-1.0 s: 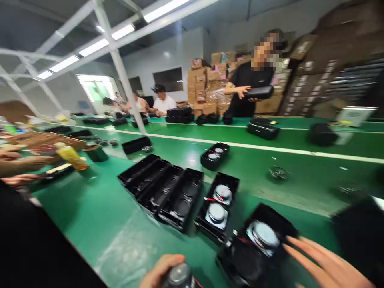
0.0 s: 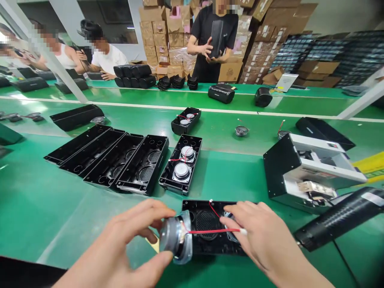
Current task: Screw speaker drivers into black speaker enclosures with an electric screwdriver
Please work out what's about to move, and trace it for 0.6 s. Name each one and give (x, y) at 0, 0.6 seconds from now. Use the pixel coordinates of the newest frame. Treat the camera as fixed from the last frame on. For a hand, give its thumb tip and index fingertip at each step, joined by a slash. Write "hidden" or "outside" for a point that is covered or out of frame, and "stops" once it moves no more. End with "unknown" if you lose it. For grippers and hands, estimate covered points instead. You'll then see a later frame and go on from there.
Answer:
silver speaker driver with red wire: (175, 237) (216, 226)
black speaker enclosure: (216, 228) (225, 228)
left hand: (165, 246)/(179, 222) (209, 234)/(216, 227)
right hand: (217, 212)/(222, 214) (244, 227)/(239, 225)

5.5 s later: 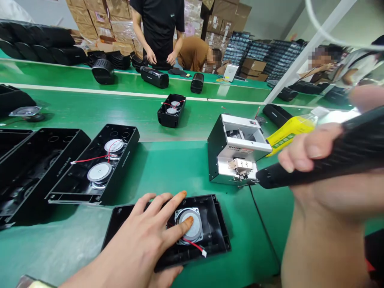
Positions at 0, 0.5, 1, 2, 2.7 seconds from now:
black speaker enclosure: (168, 234) (170, 232) (173, 228) (171, 232) (172, 231)
black electric screwdriver: hidden hidden hidden (274, 150) (254, 160)
left hand: (170, 257)/(193, 224) (171, 261)/(195, 223) (185, 240)/(196, 217) (192, 236)/(193, 214) (193, 240)/(193, 220)

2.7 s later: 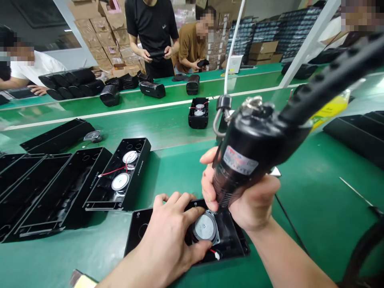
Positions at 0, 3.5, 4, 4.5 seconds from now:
black speaker enclosure: (187, 232) (190, 239) (190, 238) (189, 235)
black electric screwdriver: (246, 156) hidden hidden (158, 196)
left hand: (210, 242)/(207, 221) (187, 269)/(197, 233) stops

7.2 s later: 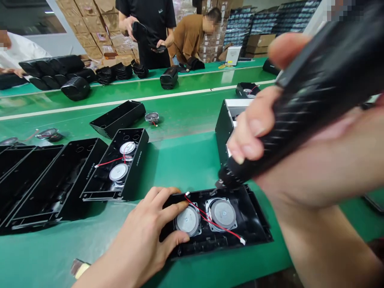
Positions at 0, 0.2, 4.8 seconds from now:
black electric screwdriver: (309, 100) (263, 108) hidden
left hand: (184, 227)/(192, 205) (186, 226)/(190, 204) (215, 261)/(212, 268)

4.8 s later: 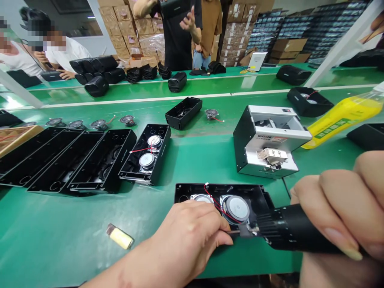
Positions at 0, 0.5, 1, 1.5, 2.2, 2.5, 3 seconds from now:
black electric screwdriver: hidden hidden (327, 132) (282, 141) (242, 149) (243, 149) (245, 138)
left hand: (233, 237)/(228, 243) (247, 240)/(243, 223) (206, 217)/(206, 195) (210, 217)/(211, 196) (211, 221)/(210, 198) stops

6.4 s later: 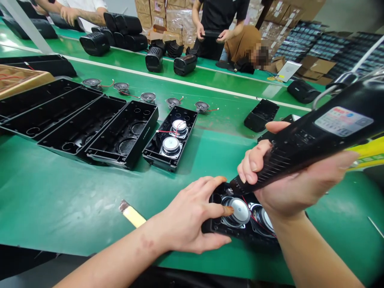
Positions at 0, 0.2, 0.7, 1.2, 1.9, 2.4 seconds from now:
silver speaker driver with red wire: (238, 211) (237, 210) (235, 211) (222, 205) (214, 198) hidden
black speaker enclosure: (252, 218) (253, 217) (253, 217) (241, 212) (235, 210) (239, 209)
black electric screwdriver: (312, 140) (313, 146) (324, 145) hidden outside outside
left hand: (229, 244)/(236, 213) (228, 242)/(235, 212) (226, 241)/(233, 214) (204, 222)/(221, 198) (266, 246)/(256, 231) (270, 240)/(265, 227)
right hand: (369, 137)/(267, 127) (383, 160)/(260, 141) (374, 173)/(253, 147) unknown

